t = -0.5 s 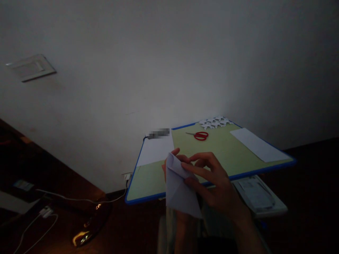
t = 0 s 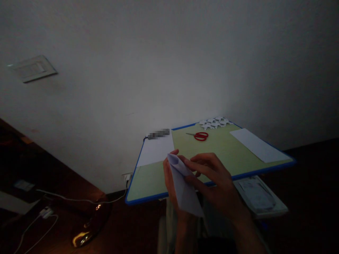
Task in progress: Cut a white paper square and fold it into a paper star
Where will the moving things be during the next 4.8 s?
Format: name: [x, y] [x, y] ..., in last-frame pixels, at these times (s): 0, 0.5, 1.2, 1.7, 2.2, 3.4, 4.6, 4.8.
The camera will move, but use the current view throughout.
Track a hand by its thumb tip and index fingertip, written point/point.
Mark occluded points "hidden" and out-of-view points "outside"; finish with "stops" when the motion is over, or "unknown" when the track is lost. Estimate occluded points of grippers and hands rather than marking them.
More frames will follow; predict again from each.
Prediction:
folded white paper: [183, 183] [179, 185] [175, 191] [175, 193] [174, 194] [169, 192] [164, 183] [163, 185]
left hand: [178, 162]/[175, 155] [167, 160]/[175, 154] [155, 163]/[171, 167] [159, 164]/[171, 169] [157, 164]/[170, 169] [153, 166]/[168, 169] [152, 191]/[160, 184] [151, 196]/[160, 185]
right hand: [189, 175]/[184, 163] [191, 179]/[179, 166] [188, 184]/[175, 174] [185, 185]/[173, 177] [186, 186]/[169, 178] [190, 199]/[161, 185] [179, 203]/[170, 202] [179, 202]/[173, 201]

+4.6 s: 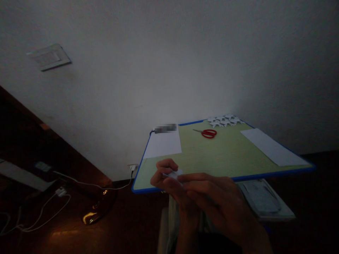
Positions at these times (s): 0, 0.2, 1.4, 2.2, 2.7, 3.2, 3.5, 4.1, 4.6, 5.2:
folded white paper: [176, 174] [174, 177] [207, 179] [208, 182] [203, 182] [211, 188] [201, 155] [220, 167] [225, 165] [222, 168]
left hand: [164, 180]/[171, 175] [164, 186]/[171, 176] [201, 180]/[203, 176] [198, 185]/[201, 184] [181, 177]/[183, 180] [191, 161]/[195, 155] [190, 160]/[190, 158] [208, 172]/[213, 169] [209, 172]/[219, 164] [212, 177]/[221, 169]
right hand: [191, 196]/[181, 194] [190, 194]/[184, 193] [218, 187]/[216, 184] [217, 187]/[218, 188] [208, 187]/[204, 183] [209, 176]/[205, 180] [230, 169]/[219, 154] [230, 172]/[260, 168] [223, 174]/[228, 163] [223, 176]/[228, 170]

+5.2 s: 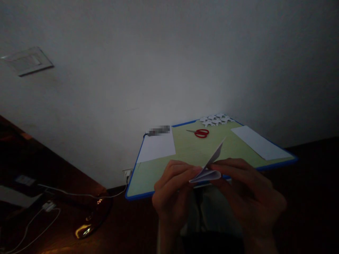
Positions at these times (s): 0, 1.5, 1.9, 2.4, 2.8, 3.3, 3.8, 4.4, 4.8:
folded white paper: [208, 169] [209, 175] [208, 180] [179, 156] [175, 152] [167, 154] [190, 157] [209, 184] [209, 184]
left hand: [198, 179]/[205, 171] [202, 183]/[198, 171] [202, 181]/[204, 176] [157, 161]/[151, 162] [158, 165]/[147, 161] [149, 170]/[138, 169] [177, 168]/[175, 162] [203, 181]/[204, 169] [207, 185]/[210, 181]
right hand: [209, 177]/[212, 171] [207, 175]/[218, 157] [209, 176]/[217, 167] [201, 169]/[200, 165] [194, 163]/[197, 158] [183, 166]/[185, 163] [202, 163]/[219, 139] [210, 188]/[213, 185] [212, 186]/[214, 186]

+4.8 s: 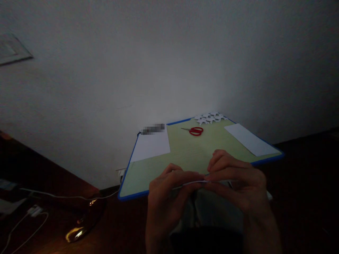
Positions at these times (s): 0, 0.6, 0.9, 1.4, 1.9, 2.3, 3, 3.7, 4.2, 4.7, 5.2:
folded white paper: [201, 182] [199, 176] [202, 171] [200, 177] [194, 162] [193, 160] [192, 167] [199, 170] [207, 159] [200, 161] [194, 154]
left hand: [199, 183]/[203, 180] [194, 171]/[194, 172] [185, 165]/[183, 169] [194, 170]/[195, 174] [173, 160]/[174, 166] [186, 166]/[183, 164] [193, 173]/[187, 178] [182, 176]/[183, 185] [186, 165]/[186, 158] [180, 160]/[182, 167] [176, 155]/[180, 161]
right hand: [204, 184]/[206, 184] [204, 173]/[207, 176] [196, 173]/[207, 179] [193, 176]/[201, 184] [203, 167]/[200, 166] [207, 156]/[208, 160] [198, 170]/[202, 177] [206, 168]/[205, 169] [215, 159]/[215, 153] [208, 159]/[205, 160] [205, 152]/[206, 161]

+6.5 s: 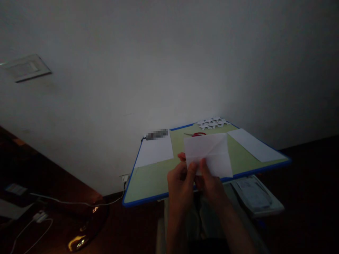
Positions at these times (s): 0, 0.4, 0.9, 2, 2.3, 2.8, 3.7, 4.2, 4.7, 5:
folded white paper: [208, 155] [198, 154] [202, 171] [203, 158] [206, 167] [210, 171] [203, 172] [204, 179] [202, 183] [201, 187]
left hand: [197, 161]/[199, 173] [189, 161]/[191, 175] [191, 160]/[185, 156] [189, 181]/[186, 158] [195, 176]/[189, 160] [201, 193]/[204, 172] [192, 168]/[196, 165] [200, 180]/[203, 179] [197, 176]/[194, 165] [196, 175]/[196, 169]
right hand: [199, 159]/[182, 162] [235, 149]/[206, 143] [209, 166]/[207, 166] [213, 153]/[215, 147] [212, 156]/[214, 153] [218, 152]/[220, 148] [217, 171]/[211, 170] [205, 180]/[200, 166] [204, 174]/[200, 165] [202, 173]/[197, 164]

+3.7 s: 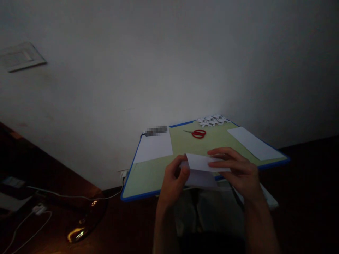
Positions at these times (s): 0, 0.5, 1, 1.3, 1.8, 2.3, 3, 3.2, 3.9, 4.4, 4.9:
folded white paper: [202, 169] [203, 176] [200, 180] [200, 184] [200, 181] [202, 177] [206, 172] [205, 171] [199, 172] [198, 171] [201, 175]
left hand: [192, 165]/[195, 162] [199, 177]/[201, 176] [196, 173]/[193, 162] [195, 172]/[195, 166] [195, 169]/[195, 166] [197, 170]/[195, 165] [198, 167]/[199, 160] [197, 167]/[198, 161] [192, 169]/[194, 165] [189, 168]/[191, 166] [189, 167]/[193, 163]
right hand: [216, 168]/[210, 167] [204, 177]/[199, 163] [203, 171]/[199, 162] [201, 170]/[197, 161] [203, 167]/[199, 160] [202, 170]/[203, 166] [204, 168]/[209, 166] [203, 169]/[207, 165] [200, 172]/[200, 167] [199, 172]/[199, 165] [200, 171]/[197, 162]

